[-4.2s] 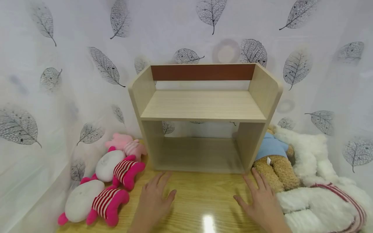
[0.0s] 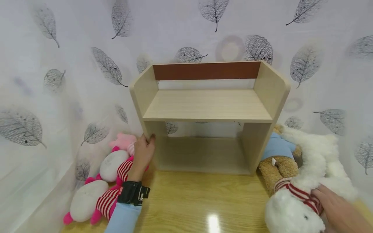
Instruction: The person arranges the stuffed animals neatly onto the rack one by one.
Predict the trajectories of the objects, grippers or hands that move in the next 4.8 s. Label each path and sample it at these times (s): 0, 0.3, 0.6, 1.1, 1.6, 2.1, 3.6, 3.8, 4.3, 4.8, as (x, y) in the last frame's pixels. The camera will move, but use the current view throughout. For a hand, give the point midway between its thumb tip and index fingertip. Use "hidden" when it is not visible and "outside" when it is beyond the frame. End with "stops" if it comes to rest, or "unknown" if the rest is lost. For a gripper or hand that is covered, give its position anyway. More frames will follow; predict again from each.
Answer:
white teddy bear in striped shirt: (303, 202) (299, 202) (295, 202) (301, 185) (296, 185) (297, 185) (245, 166) (237, 163) (223, 153) (213, 150)
left hand: (154, 135) (153, 136) (154, 136) (153, 136) (153, 138) (154, 139) (153, 144) stops

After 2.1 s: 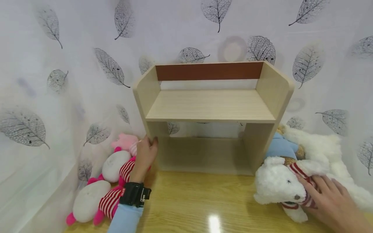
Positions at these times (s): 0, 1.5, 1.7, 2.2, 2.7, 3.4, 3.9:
white teddy bear in striped shirt: (300, 185) (248, 166) (240, 164) (226, 153) (215, 151) (195, 147) (180, 144)
right hand: (302, 194) (254, 173) (243, 167) (227, 154) (215, 150) (194, 144) (183, 140)

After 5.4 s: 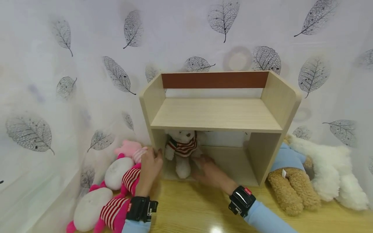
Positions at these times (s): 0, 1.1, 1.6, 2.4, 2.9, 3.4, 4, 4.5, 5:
right hand: (192, 166) (182, 176) (181, 172) (228, 190) (306, 166) (302, 164) (296, 165) (302, 162) (308, 164)

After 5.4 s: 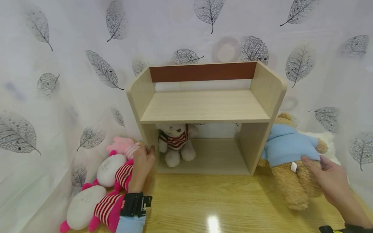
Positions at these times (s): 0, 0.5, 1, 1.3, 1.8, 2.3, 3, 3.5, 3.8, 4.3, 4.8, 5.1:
brown teddy bear in blue hoodie: (293, 157) (311, 148) (319, 144) (316, 150) (315, 172) (308, 182) (305, 179) (306, 179) (306, 180) (303, 182) (278, 180) (265, 179)
right hand: (312, 154) (333, 153) (332, 167) (340, 175) (322, 192) (303, 186) (301, 179) (302, 181) (308, 182) (307, 187) (277, 187) (263, 185)

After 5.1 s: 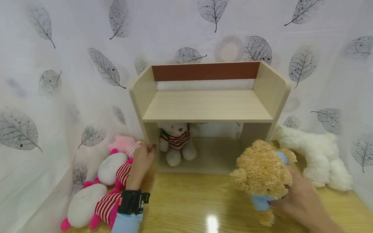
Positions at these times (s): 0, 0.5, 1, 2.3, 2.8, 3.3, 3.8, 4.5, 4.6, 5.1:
brown teddy bear in blue hoodie: (267, 179) (244, 174) (226, 163) (216, 141) (212, 140) (210, 140) (210, 141) (202, 139) stops
right hand: (265, 185) (246, 175) (224, 161) (220, 132) (214, 131) (215, 137) (214, 154) (204, 150) (203, 150) (206, 151)

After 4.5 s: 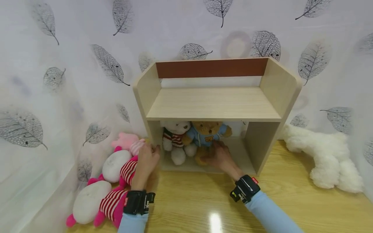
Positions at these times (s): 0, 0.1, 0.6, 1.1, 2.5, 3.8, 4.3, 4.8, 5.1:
fluffy white plush alpaca: (326, 154) (326, 154) (326, 154) (326, 154) (326, 154) (320, 152) (297, 157) (295, 160) (303, 144)
right hand: (208, 149) (207, 149) (210, 150) (218, 157) (256, 174) (323, 163) (322, 154) (309, 154) (317, 152)

